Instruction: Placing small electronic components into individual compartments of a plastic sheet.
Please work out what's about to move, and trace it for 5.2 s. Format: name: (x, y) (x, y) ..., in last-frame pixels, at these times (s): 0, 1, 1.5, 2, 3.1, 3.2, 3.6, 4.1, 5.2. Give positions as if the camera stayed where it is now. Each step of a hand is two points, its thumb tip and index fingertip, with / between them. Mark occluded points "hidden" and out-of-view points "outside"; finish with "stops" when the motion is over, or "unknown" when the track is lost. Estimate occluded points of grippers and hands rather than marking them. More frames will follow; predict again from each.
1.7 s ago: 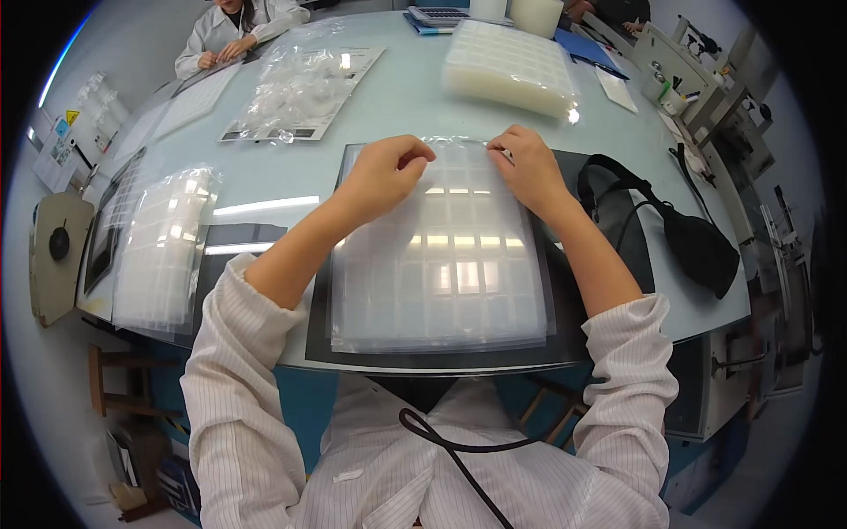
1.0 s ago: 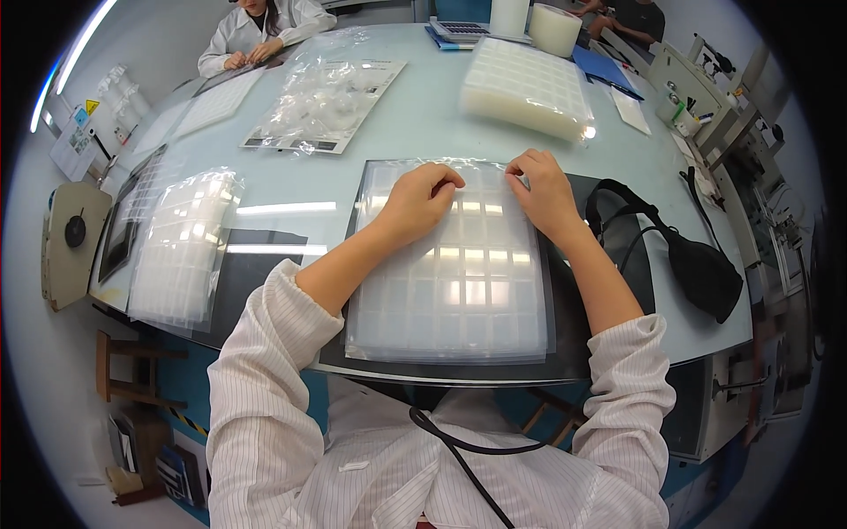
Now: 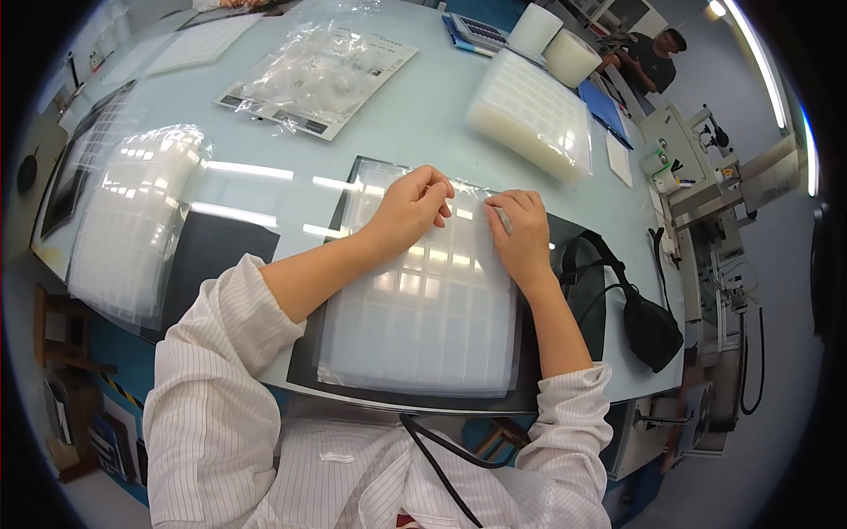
clear plastic compartment sheet: (426, 284) (418, 288) (417, 291) (418, 286) (413, 284) (413, 286) (413, 287) (413, 288) (410, 294)
left hand: (446, 185)/(451, 194) (438, 202)/(461, 203) (440, 201)/(463, 201) (449, 199)/(457, 194) (442, 180)/(444, 171) (443, 180)/(444, 170) (442, 181)/(443, 171) (442, 181)/(445, 172) (413, 172)/(417, 180)
right hand: (492, 210)/(493, 201) (488, 209)/(487, 199) (489, 205)/(490, 199) (489, 207)/(493, 198) (467, 202)/(466, 194) (468, 202)/(467, 194) (470, 202)/(469, 193) (472, 199)/(470, 190) (452, 195)/(452, 188)

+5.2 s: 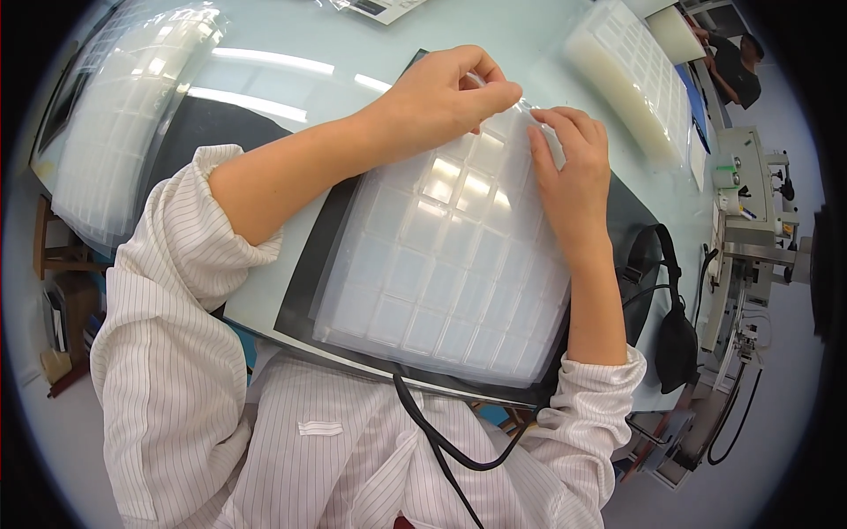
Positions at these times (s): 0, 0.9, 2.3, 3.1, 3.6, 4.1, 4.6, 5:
left hand: (499, 87)/(500, 100) (460, 66)/(484, 75) (442, 46)/(469, 41) (442, 32)/(462, 40) (465, 25)/(473, 42) (495, 28)/(465, 51) (467, 50)/(484, 67) (454, 55)/(477, 53)
right hand: (536, 132)/(538, 122) (513, 115)/(512, 107) (486, 98)/(491, 93) (461, 88)/(461, 81) (467, 75)/(472, 68) (488, 67)/(487, 72) (452, 126)/(454, 108) (452, 124)/(450, 114)

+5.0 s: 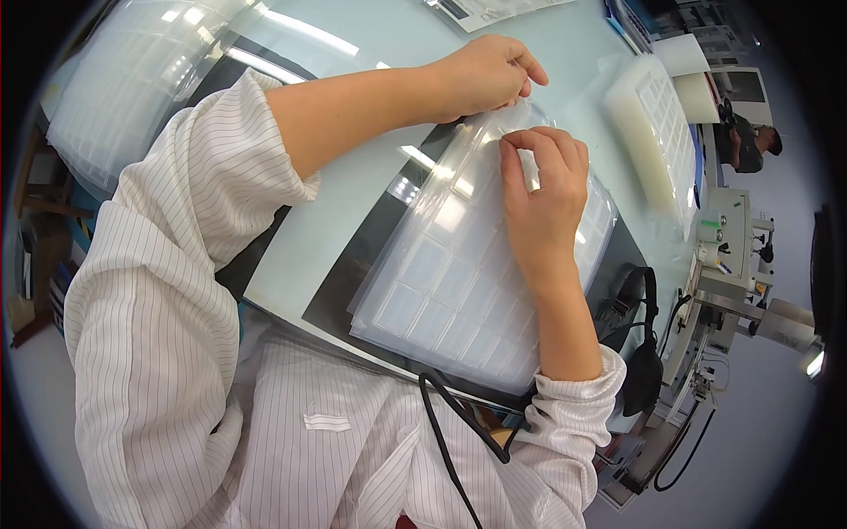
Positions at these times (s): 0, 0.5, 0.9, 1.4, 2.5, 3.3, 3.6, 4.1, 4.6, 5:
bunch of small clear components: hidden hidden hidden hidden hidden hidden (542, 139) (537, 152) (550, 157) (558, 166)
left hand: (524, 82)/(541, 86) (587, 139)/(552, 136) (564, 105)/(559, 119) (554, 103)/(558, 117) (553, 133)/(563, 140) (576, 162)/(564, 152) (576, 165)/(553, 161) (558, 133)/(560, 145) (577, 179)/(567, 162) (573, 170)/(574, 168)
right hand: (510, 147)/(511, 138) (578, 135)/(571, 135) (526, 166)/(533, 156) (527, 167)/(533, 157) (547, 187)/(553, 179) (567, 186)/(571, 178) (567, 200)/(569, 190) (565, 201)/(570, 193) (579, 205)/(581, 201) (575, 217)/(580, 206)

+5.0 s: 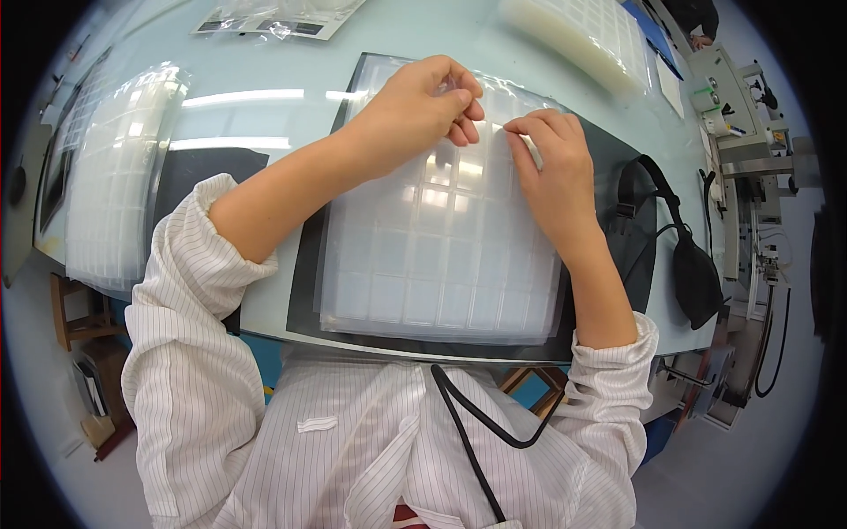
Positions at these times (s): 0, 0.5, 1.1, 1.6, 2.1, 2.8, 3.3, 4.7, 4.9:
bunch of small clear components: (457, 101) (469, 96) (483, 108) (470, 106) (499, 124) (476, 108) (485, 103) (468, 129) (469, 130)
left hand: (469, 95)/(478, 94) (492, 99)/(498, 96) (521, 127)/(503, 123) (486, 109)/(500, 111) (534, 149)/(515, 144) (514, 122)/(500, 120) (521, 126)/(509, 119) (505, 80)/(489, 117) (506, 80)/(490, 119)
right hand: (514, 138)/(513, 126) (515, 140)/(518, 134) (545, 138)/(543, 128) (539, 149)/(542, 140) (564, 149)/(563, 141) (563, 153)/(567, 146) (560, 156)/(563, 145) (542, 112)/(544, 107) (547, 113)/(549, 108)

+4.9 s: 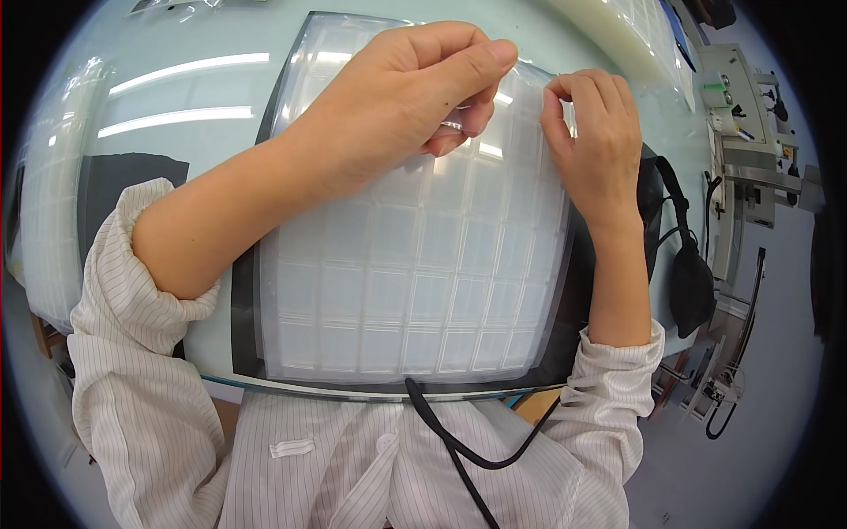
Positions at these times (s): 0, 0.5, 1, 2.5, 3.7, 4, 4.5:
clear plastic compartment sheet: (420, 209) (414, 210) (409, 215) (453, 244) (425, 223) (422, 226) (417, 234)
bunch of small clear components: (453, 120) (452, 122) (447, 127) (464, 150) (472, 167) (481, 167) (446, 121)
left hand: (516, 53)/(485, 106) (516, 60)/(485, 110) (519, 56)/(487, 111) (498, 124)/(511, 127) (535, 120)/(531, 151) (520, 130)/(535, 144) (495, 90)/(493, 104)
right hand: (556, 95)/(560, 91) (549, 94)/(551, 89) (526, 81)/(543, 77) (528, 186)/(536, 180) (560, 200)/(565, 185) (563, 191)/(571, 179) (526, 175)/(524, 160)

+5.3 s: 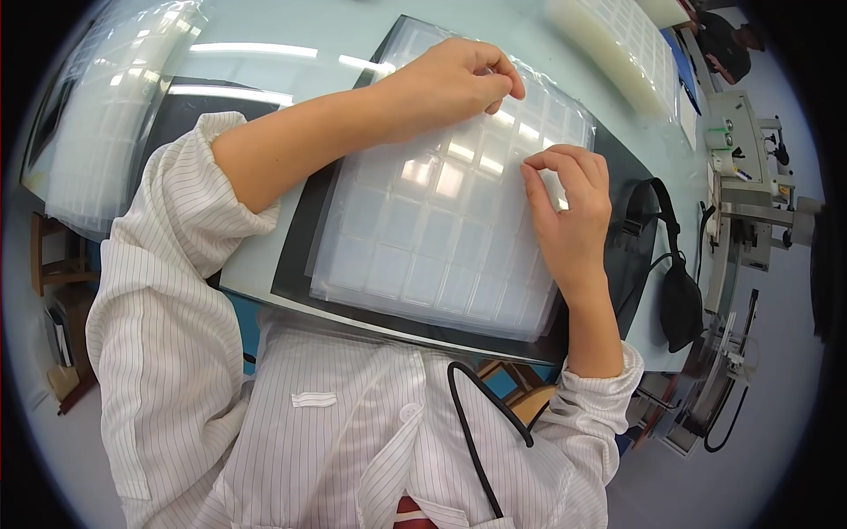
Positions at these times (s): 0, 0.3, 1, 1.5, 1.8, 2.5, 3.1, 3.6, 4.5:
clear plastic compartment sheet: (453, 196) (457, 196) (451, 193) (439, 194) (446, 194) (438, 197) (427, 188) stops
bunch of small clear components: (487, 79) (508, 109) (432, 92) (448, 102) (413, 68) (435, 101) (386, 48) (414, 80) (388, 45)
left hand: (506, 91)/(514, 101) (555, 145)/(532, 130) (451, 72)/(466, 80) (503, 138)/(495, 125) (434, 49)/(436, 56) (470, 127)/(469, 116) (387, 64)/(418, 59) (445, 101)/(442, 93) (404, 56)/(409, 62)
right hand: (531, 170)/(536, 158) (546, 160)/(549, 152) (505, 156)/(509, 146) (511, 135)/(507, 131) (484, 140)/(488, 131) (494, 128)/(492, 123) (455, 126)/(455, 112) (468, 102)/(466, 96) (424, 108)/(423, 92)

